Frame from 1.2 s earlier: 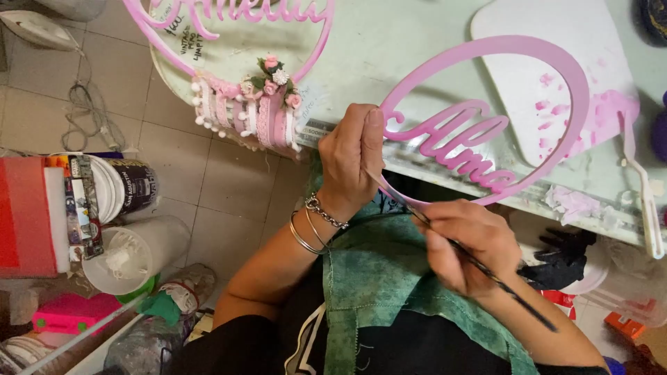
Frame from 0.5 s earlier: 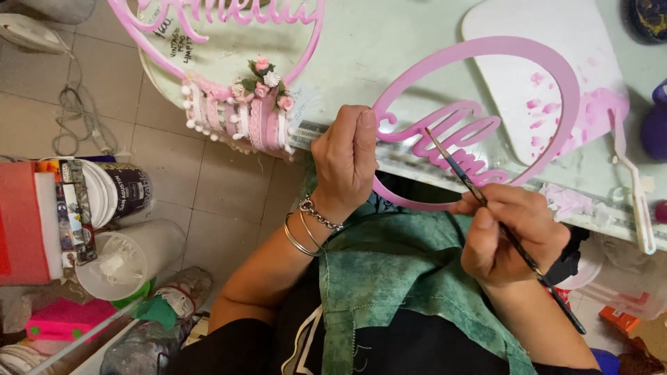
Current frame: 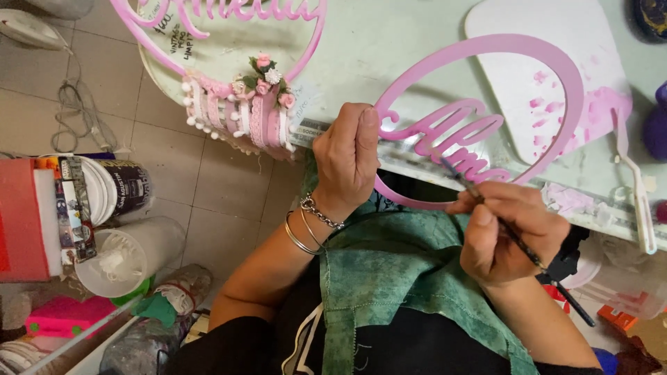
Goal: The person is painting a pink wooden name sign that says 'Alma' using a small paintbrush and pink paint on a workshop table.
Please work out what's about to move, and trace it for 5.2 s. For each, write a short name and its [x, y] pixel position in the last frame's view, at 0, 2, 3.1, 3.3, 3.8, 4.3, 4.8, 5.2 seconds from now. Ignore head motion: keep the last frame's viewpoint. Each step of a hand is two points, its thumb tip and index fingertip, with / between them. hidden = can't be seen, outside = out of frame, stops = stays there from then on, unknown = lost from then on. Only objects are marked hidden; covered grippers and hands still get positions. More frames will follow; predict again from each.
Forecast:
thin black paintbrush: [509, 229] [640, 243] outside [533, 258] [495, 234] [487, 228] [500, 227] [491, 230]
right hand: [484, 207]/[471, 203] outside/[653, 273] [663, 247]/[649, 222] [506, 226]/[509, 224] [469, 202]/[470, 206] [454, 202]/[459, 201] [460, 198]/[459, 201] [456, 206]/[461, 203]

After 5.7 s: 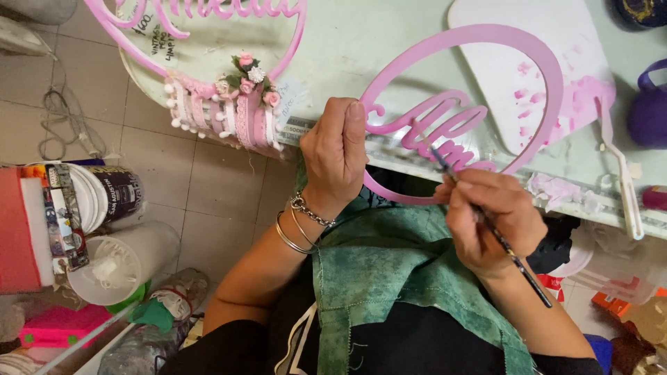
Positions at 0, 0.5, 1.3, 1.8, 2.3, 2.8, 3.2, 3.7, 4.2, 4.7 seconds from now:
pink round Alma name sign: [457, 115] [457, 115] [454, 116] [456, 118] [456, 118] [452, 117] [453, 116] [452, 116] [453, 122] [412, 146]
thin black paintbrush: [483, 217] [490, 219] [469, 138] [489, 127] [476, 186] [469, 166] [454, 178] [465, 171] [510, 174] outside
left hand: [352, 112]/[367, 114] [352, 114]/[365, 117] [351, 114]/[364, 116] [352, 116]/[367, 114] [342, 117]/[365, 119] [339, 116]/[360, 122] [339, 118]/[358, 123] [339, 117]/[359, 122] [340, 119]/[364, 119] [315, 153]/[337, 156]
right hand: [459, 190]/[461, 190] [472, 201]/[476, 200] [442, 163]/[427, 173] [457, 166]/[439, 176] [466, 179]/[471, 166] [459, 158]/[459, 149] [444, 164]/[444, 160] [454, 158]/[454, 149] [496, 144]/[489, 133] outside

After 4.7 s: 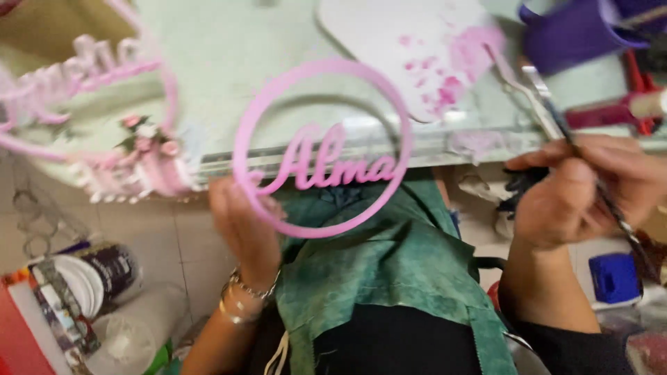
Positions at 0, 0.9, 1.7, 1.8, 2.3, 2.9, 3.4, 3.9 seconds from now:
pink round Alma name sign: [323, 148] [343, 191] [334, 189] [334, 190] [333, 190] [331, 188] [332, 186] [313, 157]
thin black paintbrush: [589, 172] outside [578, 60] [574, 61] [566, 59] [574, 66] [566, 59] [573, 83]
left hand: [229, 186]/[255, 181] [319, 257]/[313, 226] [323, 245]/[324, 236] [324, 246]/[323, 238] [324, 243]/[323, 240] [324, 246]/[319, 240] [325, 243]/[321, 238] [298, 227]/[295, 218]
right hand: [583, 162]/[592, 154] outside [561, 46]/[563, 52] [558, 48]/[559, 53] [555, 46]/[560, 52] [556, 50]/[559, 56] [571, 59]/[561, 47] [534, 63]/[539, 62]

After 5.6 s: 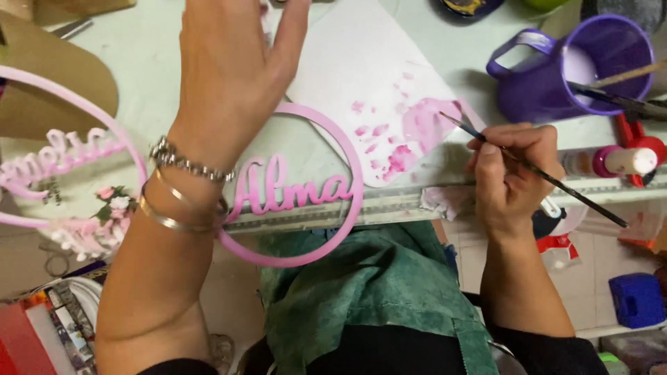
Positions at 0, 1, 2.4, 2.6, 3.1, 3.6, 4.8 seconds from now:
pink round Alma name sign: [283, 184] [283, 184] [283, 184] [283, 184] [283, 184] [283, 184] [308, 216]
thin black paintbrush: [533, 169] [515, 163] [489, 198] [489, 198] [507, 204] [480, 175] [305, 248]
right hand: [495, 142]/[500, 145] [480, 138]/[481, 139] [446, 181]/[445, 179] [447, 180]/[454, 178] [470, 186]/[466, 189] [486, 195]/[477, 188] [295, 251]/[308, 241]

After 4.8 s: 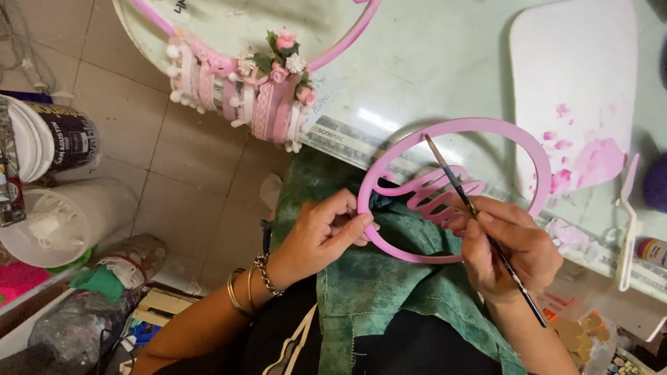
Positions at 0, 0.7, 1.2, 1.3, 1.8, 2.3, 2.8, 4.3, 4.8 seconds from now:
thin black paintbrush: [485, 229] [478, 227] [456, 236] [459, 238] [464, 233] [458, 244] [490, 226] [631, 346] [602, 306]
left hand: [369, 222]/[363, 225] [367, 223]/[356, 228] [365, 223]/[356, 227] [364, 223]/[356, 227] [364, 222]/[353, 227] [364, 222]/[354, 227] [368, 222]/[363, 227] [349, 222]/[360, 215] [335, 222]/[344, 210]
right hand: [474, 226]/[482, 222] [466, 223]/[477, 222] [446, 231]/[451, 231] [448, 228]/[452, 227] [450, 227]/[455, 226] [448, 234]/[455, 234] [481, 221]/[489, 224] [618, 345]/[638, 329] [614, 326]/[578, 312]

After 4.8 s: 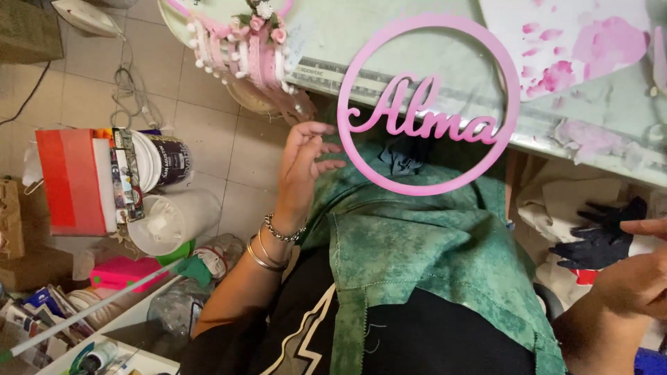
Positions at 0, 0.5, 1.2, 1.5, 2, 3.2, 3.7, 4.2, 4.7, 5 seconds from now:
thin black paintbrush: [665, 224] [663, 226] [532, 179] [497, 153] [497, 155] [490, 156] [474, 156] [465, 159] [470, 160] [458, 163]
left hand: [317, 139]/[327, 131] [338, 133]/[351, 119] [344, 154]/[347, 148] [343, 154]/[345, 150] [342, 150]/[345, 144] stops
right hand: outside/[637, 238] [659, 233]/outside [506, 162]/[494, 155] [478, 140]/[485, 137] [475, 137]/[484, 136] [466, 138]/[477, 142] [450, 138]/[458, 139] [438, 142]/[446, 142] [444, 138]/[448, 142] [434, 144]/[442, 144]

